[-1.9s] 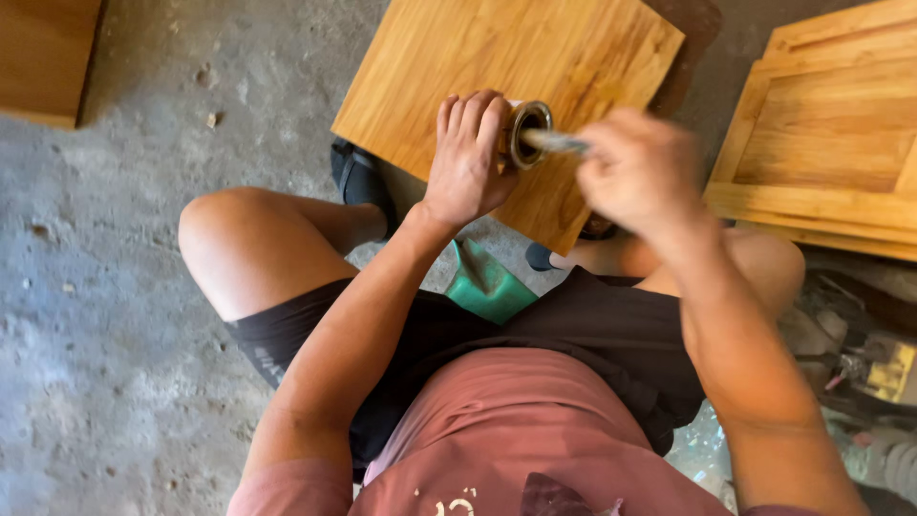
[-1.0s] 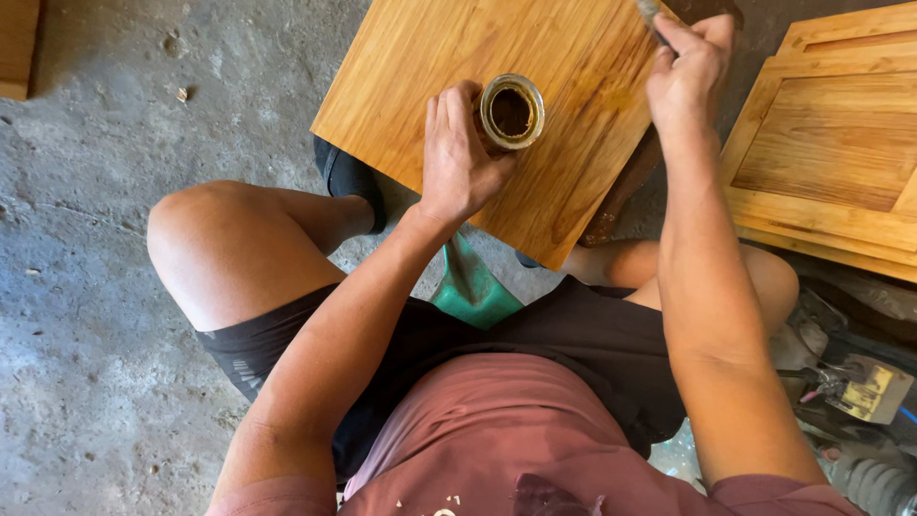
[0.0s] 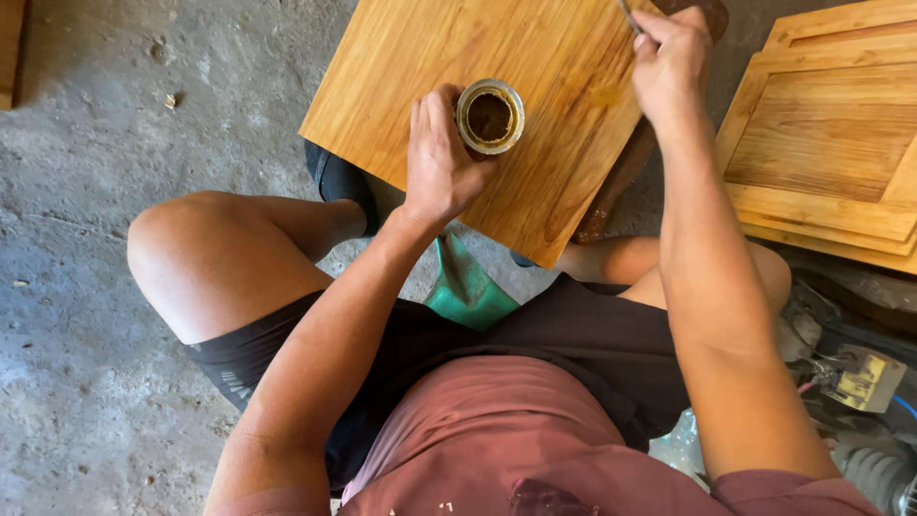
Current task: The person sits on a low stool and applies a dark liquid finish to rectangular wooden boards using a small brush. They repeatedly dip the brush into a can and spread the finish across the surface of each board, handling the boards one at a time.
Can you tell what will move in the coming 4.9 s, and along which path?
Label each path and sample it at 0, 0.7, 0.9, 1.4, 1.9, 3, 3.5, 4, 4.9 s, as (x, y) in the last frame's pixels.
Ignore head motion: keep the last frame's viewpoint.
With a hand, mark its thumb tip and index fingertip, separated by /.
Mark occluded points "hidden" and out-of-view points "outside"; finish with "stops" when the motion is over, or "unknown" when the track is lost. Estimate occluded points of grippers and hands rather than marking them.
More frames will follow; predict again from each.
small yellow-labelled can of wood finish: (487, 119) (487, 122) (482, 120) (486, 121) (487, 118) (506, 140) (451, 89) (467, 98) (465, 98)
small paintbrush: (632, 20) (573, 98) (631, 19) (624, 12) (622, 4) (620, 146) (571, 125) (552, 130) (575, 99)
left hand: (496, 142)/(463, 95) (493, 143)/(460, 92) (495, 145)/(459, 94) (490, 150)/(460, 97) (497, 151)/(462, 98) (497, 167)/(480, 99) (470, 117)/(407, 49) (482, 118)/(428, 59) (476, 120)/(429, 68)
right hand: (647, 40)/(640, 12) (607, 104)/(593, 92) (645, 35)/(633, 9) (641, 41)/(632, 14) (625, 32)/(614, 14) (659, 158)/(645, 157) (594, 152)/(583, 130) (580, 154)/(562, 138) (586, 128)/(572, 112)

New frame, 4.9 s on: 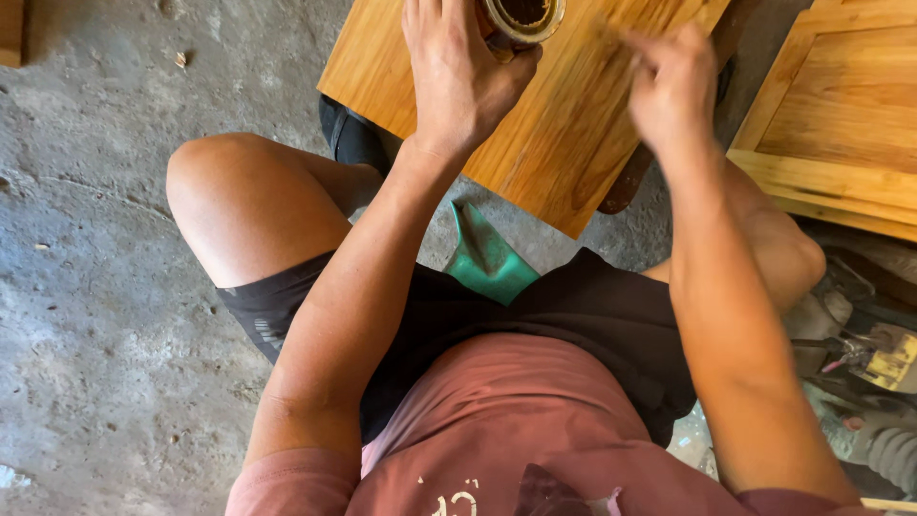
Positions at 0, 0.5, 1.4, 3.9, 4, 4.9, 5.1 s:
small yellow-labelled can of wood finish: (517, 17) (516, 15) (513, 12) (510, 38) (509, 38) (496, 36) (495, 39)
small paintbrush: (625, 39) (615, 23) (642, 15) (534, 182) (540, 143) (534, 170) (529, 188)
right hand: (634, 71)/(621, 53) (630, 72)/(615, 52) (645, 42)/(629, 19) (568, 190)/(550, 170) (566, 177)/(550, 154) (562, 191)/(541, 172) (563, 198)/(541, 181)

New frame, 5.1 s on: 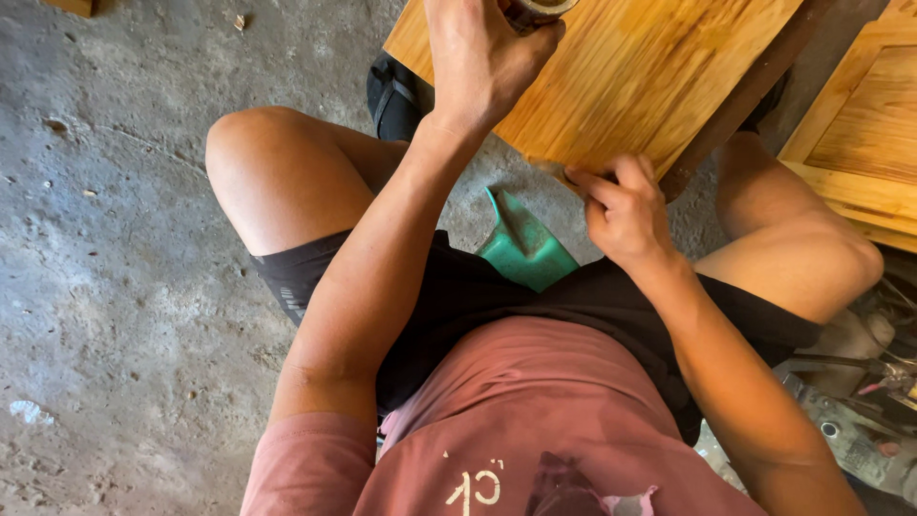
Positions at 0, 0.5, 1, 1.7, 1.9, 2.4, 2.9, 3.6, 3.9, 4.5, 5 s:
small yellow-labelled can of wood finish: (540, 10) (533, 14) (541, 8) (530, 5) (527, 6) (522, 7) outside (623, 10) (616, 11) (612, 0) outside
small paintbrush: (560, 173) (574, 164) (565, 145) (558, 130) (570, 110) (604, 77) (721, 87) (756, 74) (754, 61) (720, 68) (692, 74)
left hand: (554, 18)/(519, 3) (553, 17)/(519, 4) (557, 20)/outside (550, 14)/outside (547, 17)/outside (539, 23)/outside (575, 51)/outside (617, 60)/outside (611, 64)/outside (608, 55)/outside (584, 30)/outside
right hand: (595, 186)/(574, 166) (604, 191)/(582, 169) (591, 174)/(571, 151) (593, 143)/(582, 126) (598, 144)/(584, 116) (617, 121)/(600, 96) (730, 117)/(725, 94) (756, 120)/(751, 95) (764, 92)/(761, 70) (810, 22)/(809, 18) (712, 93)/(713, 80)

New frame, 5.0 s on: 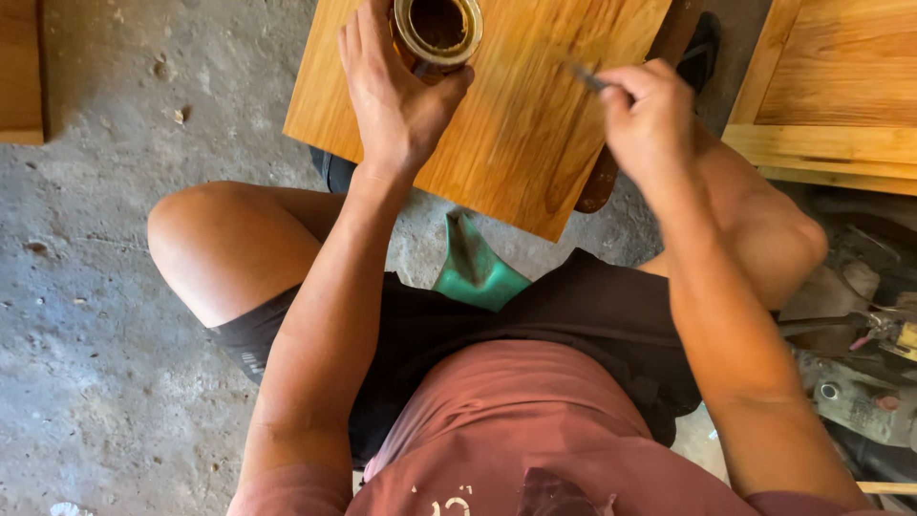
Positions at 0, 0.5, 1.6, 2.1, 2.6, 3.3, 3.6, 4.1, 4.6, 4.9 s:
small yellow-labelled can of wood finish: (434, 32) (422, 38) (396, 36) (415, 41) (529, 123) (434, 69) (440, 69) (479, 120) (333, 8) (367, 13)
small paintbrush: (587, 77) (550, 59) (516, 36) hidden hidden (552, 136) (555, 127) (569, 112) outside outside
left hand: (458, 72)/outside (450, 67)/(389, 7) (428, 69)/(361, 2) (438, 84)/(380, 9) (521, 151)/(508, 78) (463, 98)/(401, 34) (463, 103)/(407, 32) (491, 149)/(457, 88) (381, 39)/outside (398, 42)/outside
right hand: (611, 90)/(608, 78) (587, 86)/(563, 69) (550, 48)/(537, 33) (598, 12)/(574, 7) (576, 121)/(578, 116) (586, 162)/(566, 136) (587, 157)/(566, 132) (587, 140)/(572, 120) outside outside

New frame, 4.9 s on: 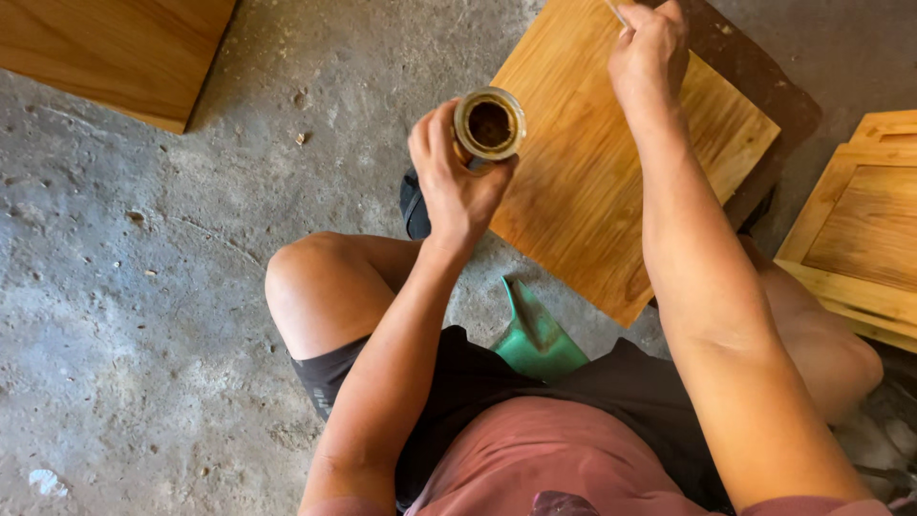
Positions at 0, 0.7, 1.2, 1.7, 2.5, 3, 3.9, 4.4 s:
small yellow-labelled can of wood finish: (487, 128) (516, 130) (515, 129) (517, 130) (515, 137) (518, 134) (518, 137) (630, 234)
small paintbrush: (619, 14) (607, 6) hidden hidden (644, 31) (632, 27) (561, 53) (680, 213)
left hand: (504, 154)/(456, 100) (528, 155)/(488, 101) (528, 155)/(488, 101) (530, 156)/(491, 101) (530, 161)/(491, 108) (530, 161)/(492, 108) (527, 162)/(492, 109) (620, 272)/(612, 202)
right hand: (629, 27)/(620, 1) (613, 14)/(613, 5) (609, 17)/(613, 19) unknown

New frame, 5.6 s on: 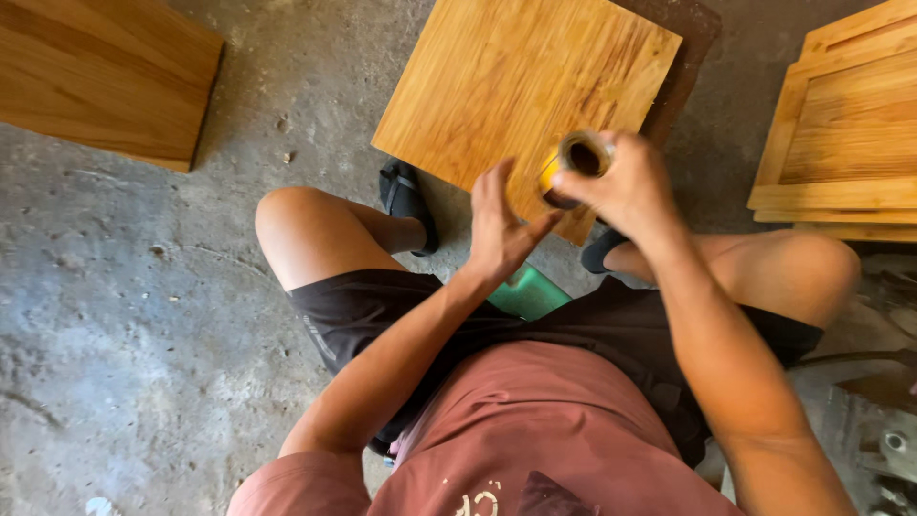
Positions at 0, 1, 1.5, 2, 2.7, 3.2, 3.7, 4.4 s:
small yellow-labelled can of wood finish: (575, 165) outside outside outside (536, 79) (398, 114) (498, 117) (673, 122)
small paintbrush: hidden outside outside outside (579, 19) (409, 69) (529, 77) (741, 89)
rectangular wooden board: (526, 97) outside (896, 83) outside (809, 178) stops
rectangular wooden board with dark grain: (100, 75) (100, 75) (100, 75) (100, 75) (100, 75) (127, 98) (150, 118) (146, 56)
left hand: (542, 214)/(501, 171) (620, 27)/(620, 7) (870, 58)/(867, 58) (895, 124)/(860, 121) (455, 117)/(428, 65) unknown
right hand: (562, 182)/(597, 146) outside outside outside (528, 73)/(556, 51) (387, 118)/(419, 86) (494, 121)/(520, 101) (671, 118)/(697, 111)

